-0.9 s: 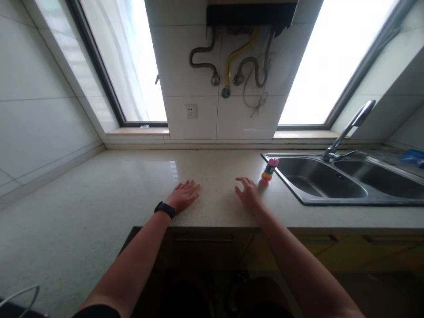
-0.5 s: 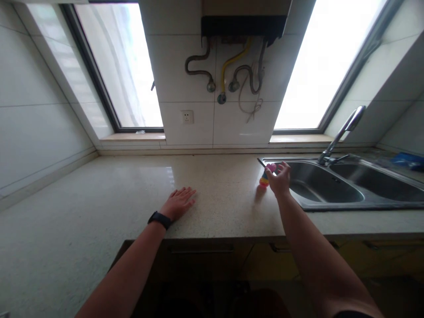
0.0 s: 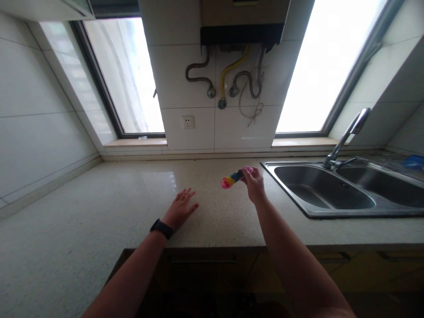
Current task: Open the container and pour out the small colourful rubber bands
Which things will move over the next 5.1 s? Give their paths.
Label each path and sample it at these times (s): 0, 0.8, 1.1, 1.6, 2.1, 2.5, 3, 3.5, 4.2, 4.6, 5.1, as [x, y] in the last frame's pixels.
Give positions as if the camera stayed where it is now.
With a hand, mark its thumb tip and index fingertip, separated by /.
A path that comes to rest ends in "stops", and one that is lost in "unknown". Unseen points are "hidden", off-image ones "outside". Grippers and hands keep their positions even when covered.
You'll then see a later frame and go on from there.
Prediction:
clear plastic bottle with colourful contents: [233, 179] [211, 193] stops
pink bottle cap: [250, 171] [227, 187] stops
bunch of small colourful rubber bands: [237, 177] [216, 191] [217, 193] [218, 194] [214, 193] stops
left hand: [198, 205]/[196, 193] [212, 197]/[209, 193] [212, 198]/[209, 194] [212, 198]/[210, 195] [205, 191]/[204, 198] stops
right hand: [245, 170]/[247, 169] [225, 188]/[224, 187] [225, 188]/[225, 192] [226, 187]/[227, 195] [223, 189]/[223, 188] [225, 188]/[226, 182] [224, 193]/[222, 185] [223, 190]/[228, 187] [224, 193]/[223, 186] [226, 193]/[228, 192] [227, 184]/[225, 184]

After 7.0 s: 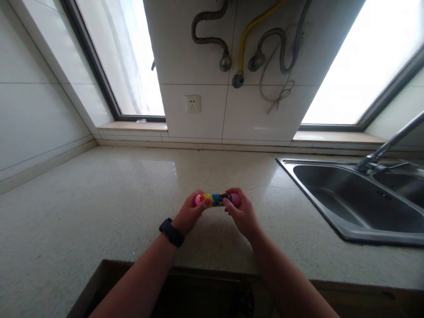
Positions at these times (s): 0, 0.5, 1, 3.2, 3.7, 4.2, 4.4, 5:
clear plastic bottle with colourful contents: [212, 201] [216, 206] [219, 205] [210, 218] [210, 218] [209, 217] [209, 214] [212, 181]
pink bottle cap: [235, 201] [238, 207] [240, 207] [234, 214] [234, 214] [234, 214] [234, 212] [229, 179]
bunch of small colourful rubber bands: [218, 200] [222, 205] [225, 206] [216, 216] [216, 217] [216, 216] [216, 213] [215, 180]
left hand: [209, 199]/[206, 201] [213, 207]/[209, 207] [216, 208]/[210, 210] unknown
right hand: [224, 199]/[226, 194] [228, 207]/[230, 201] [231, 208]/[233, 203] [224, 215]/[225, 209] [223, 216]/[224, 209] [223, 216]/[224, 208] [223, 212]/[224, 205] [227, 174]/[224, 173]

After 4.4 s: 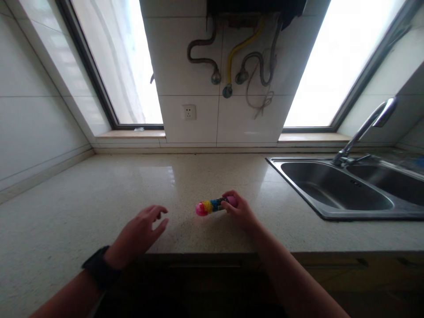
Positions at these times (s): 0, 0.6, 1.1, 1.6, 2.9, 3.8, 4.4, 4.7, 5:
clear plastic bottle with colourful contents: [210, 207] [211, 179] [208, 181] [207, 179] [207, 180] [214, 175] [222, 175] stops
pink bottle cap: [232, 202] [226, 175] [223, 179] [232, 179] [240, 174] hidden hidden hidden hidden
bunch of small colourful rubber bands: [216, 205] [213, 174] [210, 176] [209, 174] [206, 175] [208, 172] [213, 176] stops
left hand: [166, 220]/[165, 214] [214, 186]/[210, 177] [209, 187]/[207, 181] [210, 186]/[206, 183] [209, 183]/[205, 170] [202, 171]/[205, 174] [205, 177]/[207, 178] [206, 179]/[208, 179] [207, 180]/[208, 180]
right hand: [222, 203]/[223, 198] [223, 171]/[221, 171] [221, 183]/[220, 177] [230, 181]/[233, 177] [237, 176]/[240, 170] [217, 183]/[219, 174] [223, 173]/[227, 172] stops

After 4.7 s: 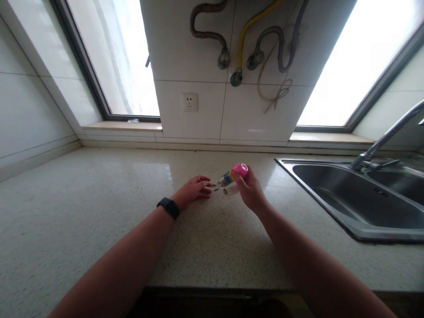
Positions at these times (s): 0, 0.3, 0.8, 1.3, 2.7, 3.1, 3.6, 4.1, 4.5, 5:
clear plastic bottle with colourful contents: [233, 175] [232, 177] [230, 175] [229, 175] [232, 175] [231, 173] [225, 174] [223, 174] [231, 172] [224, 174]
bunch of small colourful rubber bands: [225, 180] [225, 183] [215, 192] stops
left hand: [208, 182]/[210, 181] [209, 184]/[211, 182] [211, 184]/[211, 183] [212, 180]/[211, 185] [209, 188]/[207, 188] [212, 185]/[212, 185] [215, 191]/[213, 173] [212, 190]/[210, 178] [213, 189]/[213, 178] [214, 190]/[212, 173]
right hand: [232, 174]/[235, 175] [232, 175]/[235, 175] [238, 170]/[235, 174] [239, 171]/[234, 176] [237, 173]/[237, 172] [239, 169]/[236, 170] [236, 171]/[228, 176] [235, 171]/[229, 177] [241, 168]/[236, 172] [233, 173]/[229, 179]

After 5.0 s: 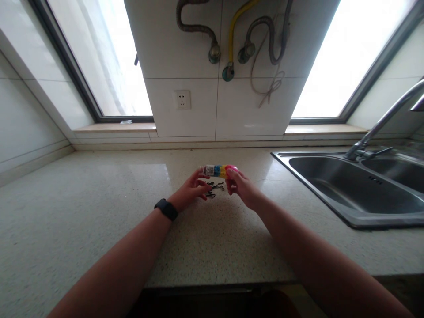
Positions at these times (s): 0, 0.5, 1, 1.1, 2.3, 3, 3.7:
clear plastic bottle with colourful contents: [220, 170] [217, 179] [219, 176] [220, 176] [235, 166] [226, 173] [224, 175]
left hand: [211, 187]/[209, 170] [209, 191]/[207, 182] [208, 184]/[207, 181] [208, 184]/[206, 181] [207, 184]/[207, 182] [207, 185]/[210, 180] [207, 186]/[211, 181]
right hand: [229, 169]/[226, 176] [224, 176]/[224, 187] [227, 173]/[224, 180] [228, 173]/[225, 178] [234, 171]/[237, 164] [224, 173]/[228, 168] [224, 174]/[227, 168]

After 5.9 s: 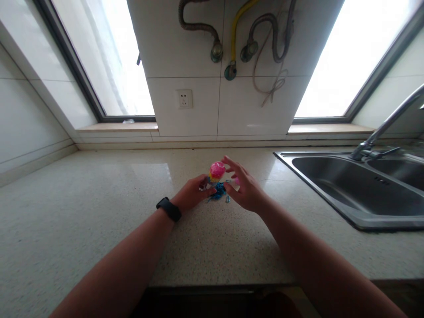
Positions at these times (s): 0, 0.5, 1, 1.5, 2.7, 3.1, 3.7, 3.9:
clear plastic bottle with colourful contents: hidden [216, 175] [221, 174] [229, 169] [226, 171] [232, 168] [222, 175] [220, 174]

